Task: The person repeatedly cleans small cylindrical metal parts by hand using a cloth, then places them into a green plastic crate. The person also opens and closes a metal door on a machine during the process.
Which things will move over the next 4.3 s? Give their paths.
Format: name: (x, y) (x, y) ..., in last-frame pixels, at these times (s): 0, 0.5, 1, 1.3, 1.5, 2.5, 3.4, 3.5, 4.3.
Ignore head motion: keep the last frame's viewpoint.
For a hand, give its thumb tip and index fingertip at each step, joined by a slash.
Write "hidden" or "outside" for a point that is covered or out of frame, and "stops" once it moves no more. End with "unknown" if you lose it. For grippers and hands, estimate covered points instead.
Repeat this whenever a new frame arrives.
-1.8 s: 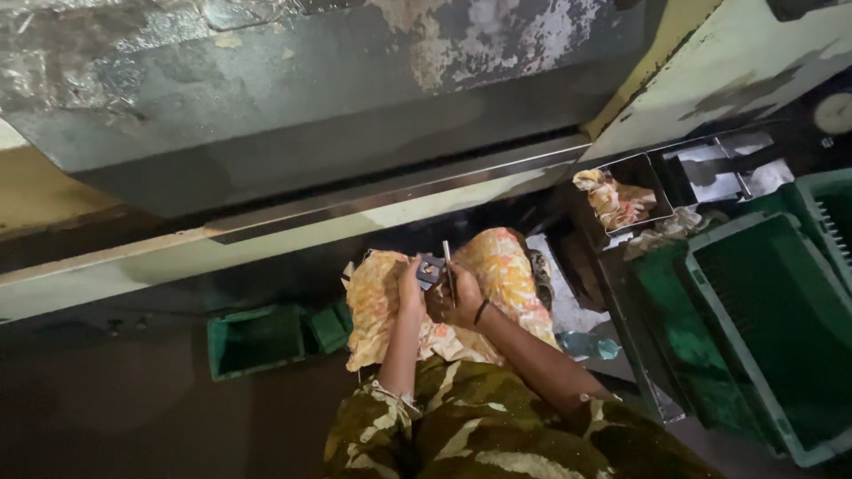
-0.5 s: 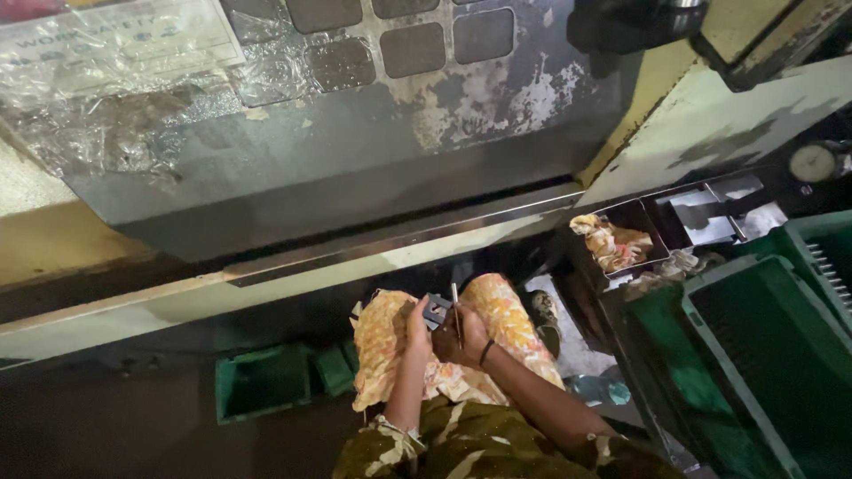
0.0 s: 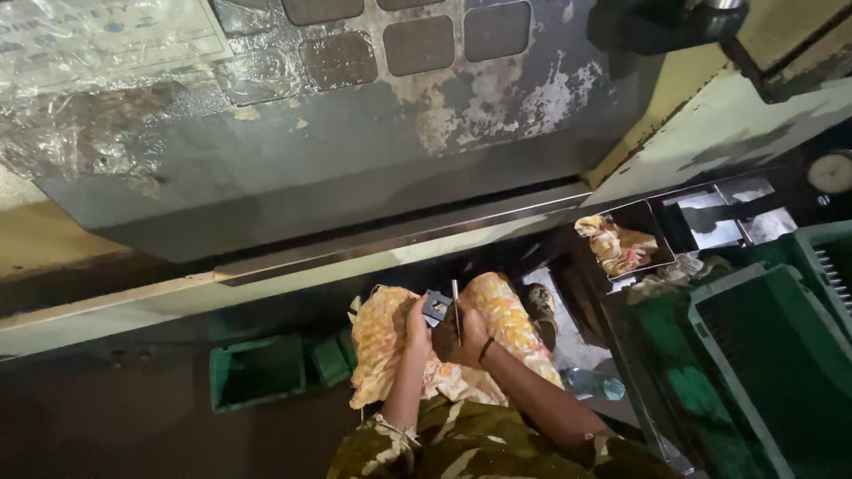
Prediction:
metal rod with polished end: (457, 310) (454, 301) (455, 297) (455, 298) (454, 294) (453, 293) (445, 291) stops
left hand: (424, 288)/(433, 286) (420, 286)/(423, 285) (415, 290)/(415, 282) (414, 291)/(415, 285) (415, 293)/(415, 286) (422, 291)/(435, 296) stops
right hand: (452, 297)/(456, 319) (455, 294)/(451, 294) (451, 300)/(452, 295) (452, 304)/(454, 297) (454, 303)/(454, 297) (447, 297)/(449, 293) (451, 296)/(448, 291) (451, 296)/(448, 293) (442, 299)/(440, 297)

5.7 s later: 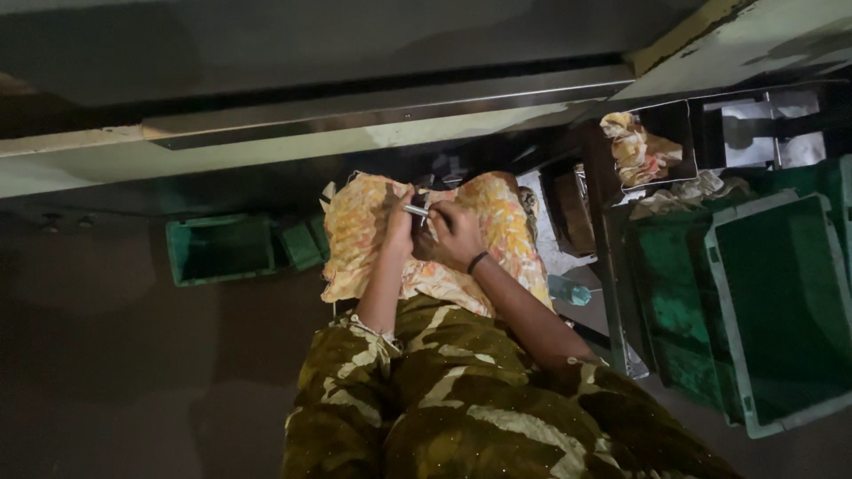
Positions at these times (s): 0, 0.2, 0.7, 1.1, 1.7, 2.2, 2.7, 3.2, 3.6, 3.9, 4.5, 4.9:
flat slotted metal gauge: (419, 210) (419, 209) (421, 208) (422, 208) (425, 214) (414, 215) (425, 216) (421, 227) (424, 217) (425, 221) stops
metal rod with polished end: (426, 213) (427, 212) (429, 215) (432, 218) (430, 230) (440, 233) (442, 230) (436, 230) (449, 230) (451, 231) (451, 223) (450, 222)
left hand: (410, 188)/(420, 195) (410, 188)/(421, 195) (411, 188)/(417, 188) (414, 191)/(424, 192) (426, 187)/(430, 198) (410, 191)/(423, 199) (420, 189)/(428, 187) (419, 196)/(434, 203) (418, 202)/(422, 203) (420, 207)/(419, 197) (427, 207)/(438, 213) (419, 200)/(431, 212)
right hand: (433, 213)/(431, 210) (434, 213)/(432, 210) (438, 216)/(434, 211) (438, 218)/(436, 214) (414, 238)/(428, 227) (424, 238)/(436, 233) (425, 227)/(432, 226) (431, 226)/(436, 224) (443, 221)/(447, 229) (441, 223)/(445, 232) (437, 219)/(436, 221) (435, 223)/(436, 221)

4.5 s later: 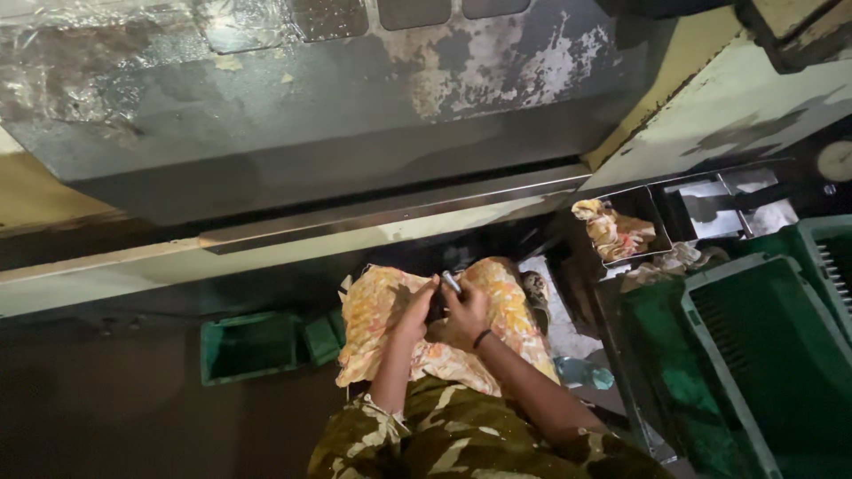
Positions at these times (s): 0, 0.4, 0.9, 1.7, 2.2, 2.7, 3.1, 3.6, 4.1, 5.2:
flat slotted metal gauge: (437, 301) (434, 296) (441, 292) (674, 338) (723, 373) (706, 356) (700, 345) (699, 349) (642, 327) (427, 310)
metal rod with polished end: (454, 286) (453, 285) (485, 286) outside (757, 402) (837, 400) (837, 400) (837, 400) hidden hidden
metal rod with polished end: hidden hidden hidden hidden hidden hidden hidden (842, 330) outside (448, 289)
left hand: (436, 278)/(446, 282) (427, 271)/(439, 282) (424, 267)/(443, 277) (673, 305)/(683, 351) (723, 349)/(735, 391) (706, 320)/(701, 357) (701, 310)/(726, 348) (706, 313)/(735, 348) (653, 291)/(669, 311) (430, 282)/(431, 282)
right hand: (445, 287)/(444, 289) (443, 290)/(444, 289) (468, 284)/(474, 287) (846, 382)/(839, 370) (705, 419)/(712, 420) (781, 374)/(785, 379) outside (846, 339)/(837, 328) outside (442, 309)/(443, 289)

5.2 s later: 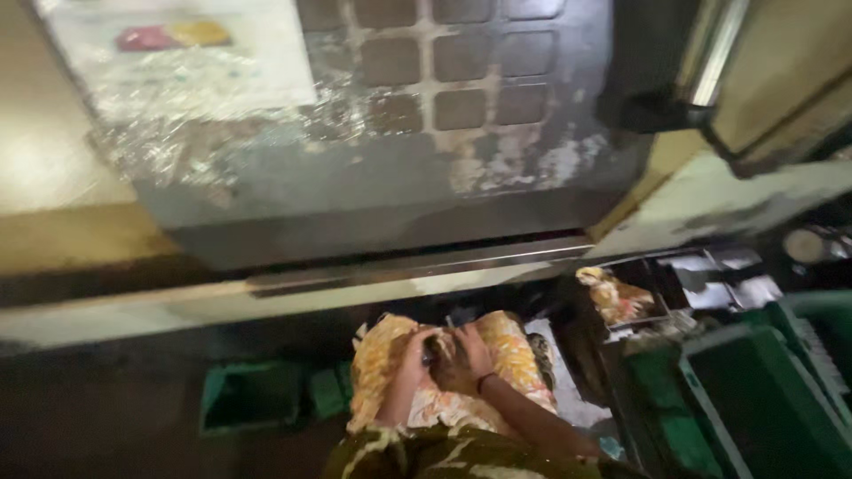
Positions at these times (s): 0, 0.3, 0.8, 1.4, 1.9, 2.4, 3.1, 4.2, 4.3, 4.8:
metal rod with polished end: (451, 329) (460, 336) (458, 336) (457, 335) (457, 338) (457, 334) (460, 328) (442, 343) (449, 343) (449, 329)
left hand: (434, 322)/(435, 323) (439, 329)/(440, 335) (441, 329)/(445, 337) (442, 332)/(446, 343) (444, 329)/(449, 337) (442, 328)/(450, 326) (440, 325)/(448, 330) (440, 326)/(447, 328) (442, 325)/(449, 326) (436, 321)/(441, 324)
right hand: (445, 348)/(446, 329) (454, 337)/(454, 331) (452, 338)/(452, 332) (451, 337)/(452, 332) (452, 337)/(453, 332) (451, 339)/(452, 333) (470, 318)/(453, 322) (443, 352)/(449, 346) (442, 349)/(447, 340) (450, 337)/(451, 329)

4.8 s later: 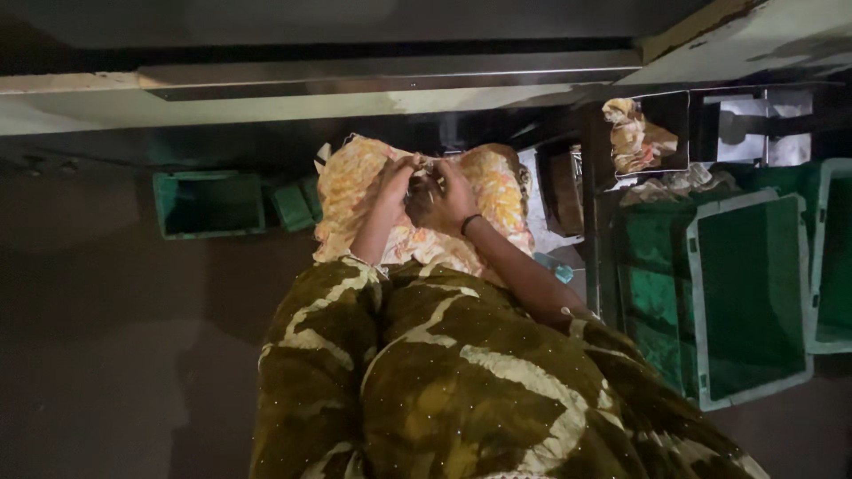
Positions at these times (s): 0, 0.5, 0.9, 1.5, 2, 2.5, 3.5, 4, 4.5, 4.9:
flat slotted metal gauge: (417, 190) (418, 195) (416, 189) (421, 191) (419, 193) (418, 196) (426, 206) (427, 190) (427, 194) (422, 201)
metal rod with polished end: (429, 170) (432, 170) (431, 170) (434, 171) (442, 169) (441, 174) (461, 187) (447, 172) (470, 178) (449, 193)
left hand: (416, 158)/(421, 162) (420, 163)/(423, 165) (418, 167)/(420, 166) (423, 169)/(426, 169) (432, 161)/(434, 169) (431, 164)/(435, 173) (440, 174)/(446, 179) (435, 159)/(445, 161) (435, 163)/(451, 167) (433, 179)/(436, 186)
right hand: (429, 180)/(432, 171) (433, 174)/(431, 162) (427, 174)/(428, 162) (429, 177)/(433, 167) (438, 175)/(444, 166) (430, 174)/(439, 165) (453, 185)/(464, 183) (451, 192)/(458, 182) (467, 178)/(455, 179) (466, 174)/(454, 189)

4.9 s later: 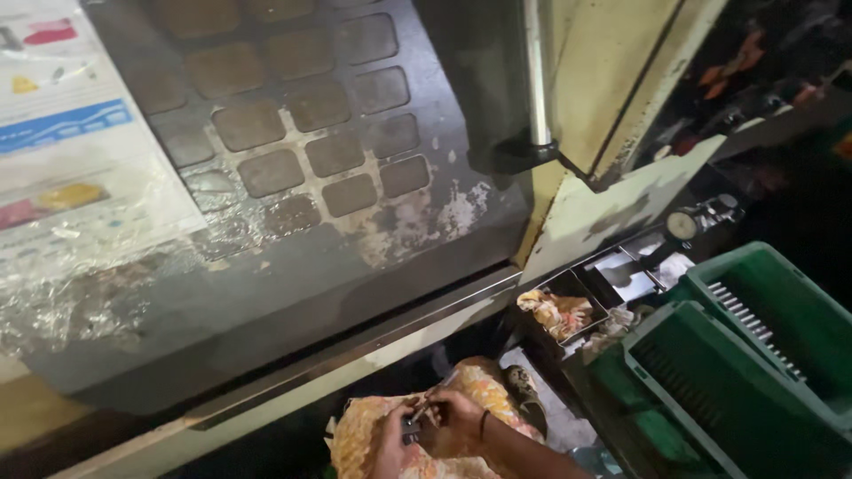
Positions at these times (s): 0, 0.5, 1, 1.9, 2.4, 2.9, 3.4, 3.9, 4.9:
metal rod with polished end: (425, 407) (424, 416) (452, 402) (447, 384) (446, 392) stops
left hand: (409, 403)/(416, 408) (408, 401)/(416, 409) (398, 400)/(410, 401) (412, 405)/(414, 407) (410, 399)/(411, 393) (421, 404)/(420, 397) (416, 406)/(412, 396) stops
right hand: (430, 385)/(427, 402) (430, 380)/(424, 401) (462, 373)/(436, 397) (460, 361)/(436, 376) (459, 367)/(437, 382) (458, 370)/(438, 392) stops

